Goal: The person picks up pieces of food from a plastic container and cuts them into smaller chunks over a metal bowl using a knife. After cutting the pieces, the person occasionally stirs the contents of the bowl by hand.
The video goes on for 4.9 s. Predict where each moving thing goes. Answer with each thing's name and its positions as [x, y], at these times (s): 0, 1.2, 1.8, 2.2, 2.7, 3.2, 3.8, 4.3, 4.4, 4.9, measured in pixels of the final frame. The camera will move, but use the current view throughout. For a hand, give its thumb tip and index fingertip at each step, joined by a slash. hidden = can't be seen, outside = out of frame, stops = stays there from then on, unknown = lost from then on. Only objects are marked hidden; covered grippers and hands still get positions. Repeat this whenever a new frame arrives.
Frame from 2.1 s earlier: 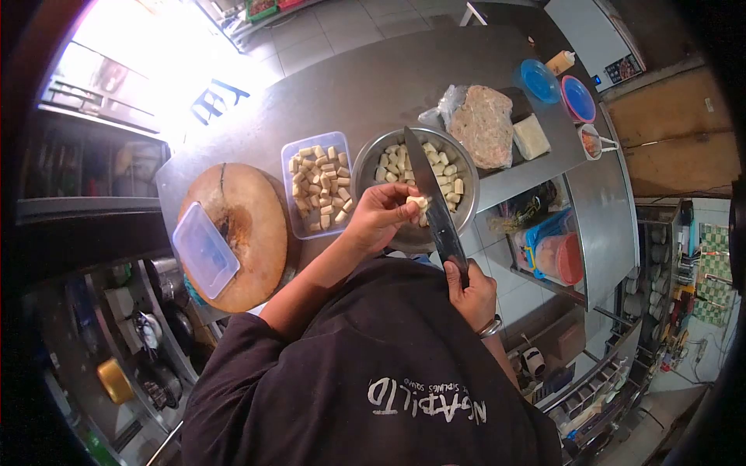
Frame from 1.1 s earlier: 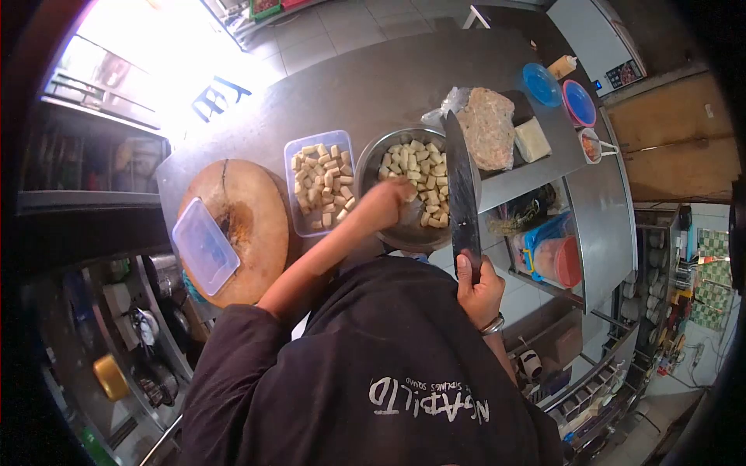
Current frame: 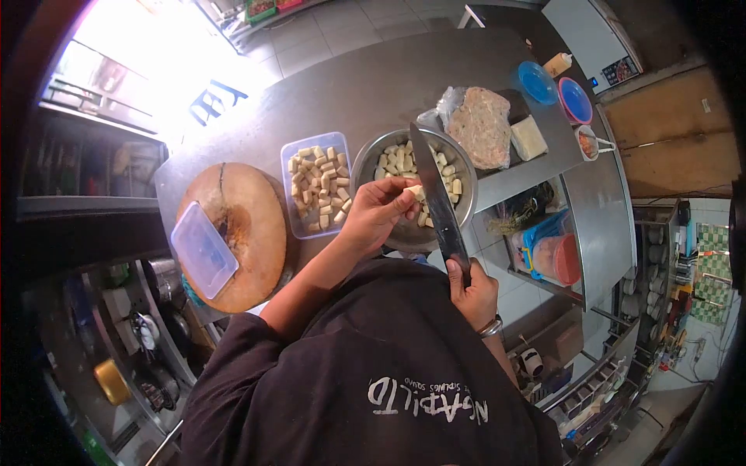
large kitchen knife: [439, 206] [439, 208] [438, 206] [444, 205] [453, 199] [470, 200] [459, 204] [442, 207] [442, 207] [450, 207]
pale food chunk: [415, 192] [412, 186] [424, 207] [405, 205] hidden hidden hidden hidden hidden hidden
pale food chunk: hidden hidden hidden hidden hidden [393, 172] [411, 187] [414, 182] [415, 183] [428, 207]
left hand: [406, 188]/[418, 182] [400, 182]/[411, 174] [423, 207]/[424, 198] [410, 208]/[413, 204] [348, 180]/[338, 152] [386, 176]/[394, 165] [412, 191]/[411, 181] [406, 180]/[420, 170] [407, 181]/[421, 172] [422, 206]/[433, 198]
right hand: [450, 260]/[457, 263] [448, 261]/[457, 263] [449, 260]/[456, 262] [450, 258]/[457, 259] [455, 256]/[461, 259] [465, 255]/[467, 258] [461, 259]/[466, 262] [452, 261]/[459, 263] stops

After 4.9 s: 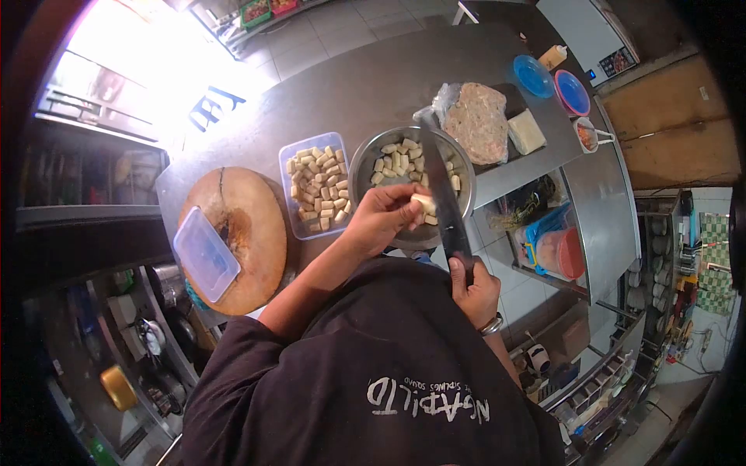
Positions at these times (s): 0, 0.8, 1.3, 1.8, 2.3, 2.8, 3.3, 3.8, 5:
pale food chunk: [423, 204] [408, 185] [426, 216] hidden hidden hidden hidden hidden hidden
pale food chunk: hidden hidden hidden [406, 214] [416, 209] [407, 177] [424, 204] [409, 182] [341, 182]
left hand: [418, 203]/[428, 194] [402, 183]/[409, 173] [425, 215]/[427, 208] [363, 184]/[357, 168] [407, 214]/[415, 199] [398, 177]/[411, 168] [420, 203]/[427, 199] [398, 181]/[404, 170] [346, 183]/[345, 173]

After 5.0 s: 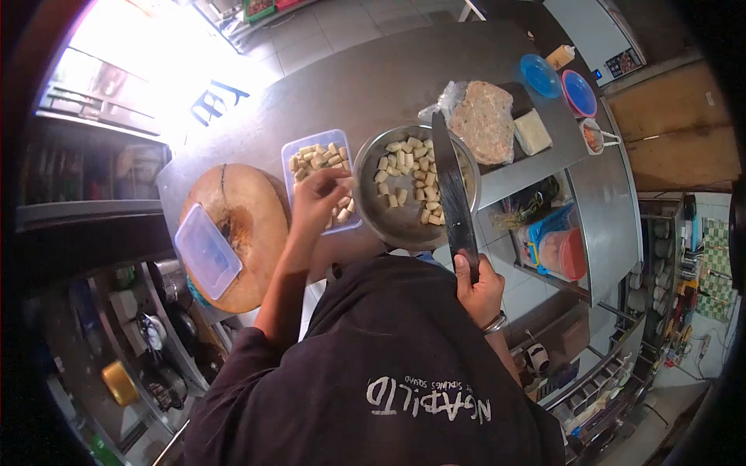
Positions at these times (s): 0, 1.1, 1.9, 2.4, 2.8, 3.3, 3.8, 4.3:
large kitchen knife: [455, 200] [438, 201] [434, 203] [447, 199] [434, 202] [430, 203] [444, 200] [456, 198]
pale food chunk: hidden [401, 178] [416, 197] [410, 189] [406, 183] [424, 217] hidden hidden
left hand: [350, 182]/[349, 172] [396, 174]/[407, 166] [407, 189]/[421, 187] [406, 190]/[416, 181] [398, 182]/[405, 169] [424, 218]/[427, 207] [348, 174]/[341, 163] [406, 196]/[407, 182]

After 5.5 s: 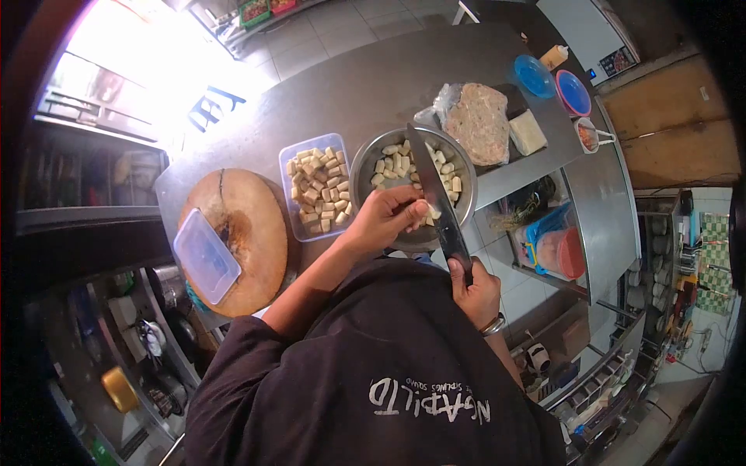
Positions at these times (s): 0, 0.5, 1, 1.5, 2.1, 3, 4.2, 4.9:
large kitchen knife: [439, 205] [443, 205] [439, 206] [453, 200] [462, 201] [440, 205] [442, 206] [434, 206]
pale food chunk: [424, 209] [413, 185] [421, 206] [356, 178] hidden hidden hidden hidden
pale food chunk: hidden hidden hidden [380, 190] [382, 179] [414, 185] [411, 184] [430, 222]
left hand: [427, 201]/[429, 205] [404, 184]/[413, 173] [416, 201]/[422, 193] [354, 180]/[355, 170] [389, 186]/[387, 184] [406, 184]/[416, 174] [402, 183]/[409, 171] [429, 225]/[431, 214]

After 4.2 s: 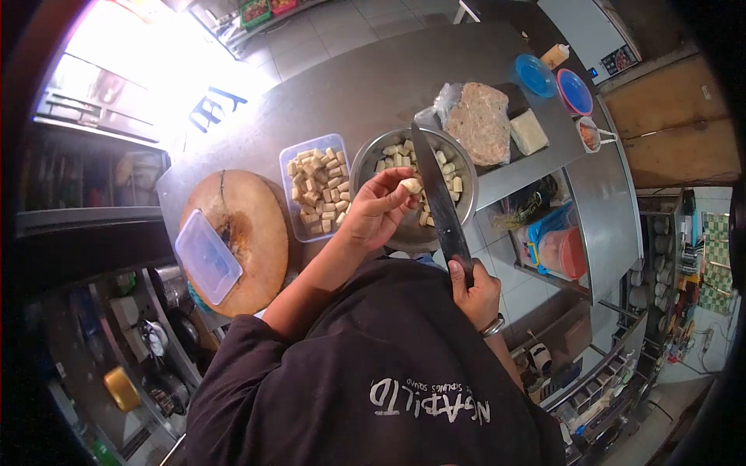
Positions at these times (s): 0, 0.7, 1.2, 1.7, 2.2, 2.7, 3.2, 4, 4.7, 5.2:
large kitchen knife: [442, 206] [434, 207] [450, 200] [457, 200] [438, 204] [437, 206] [444, 206] [448, 203] [466, 203] [446, 204]
pale food chunk: [410, 185] [430, 222] [320, 176] hidden hidden hidden hidden hidden hidden hidden
pale food chunk: hidden [381, 184] [381, 184] [384, 177] [409, 184] [428, 212] [409, 186] [386, 195] hidden hidden
pale food chunk: hidden hidden hidden hidden hidden hidden hidden hidden [386, 167] [405, 183]
left hand: [401, 184]/[408, 172] [428, 226]/[431, 215] [331, 171]/[323, 160] [388, 187]/[391, 181] [396, 183]/[411, 176] [426, 209]/[430, 208] [399, 187]/[405, 174] [385, 196]/[386, 186] [391, 184]/[391, 180] [402, 187]/[410, 175]

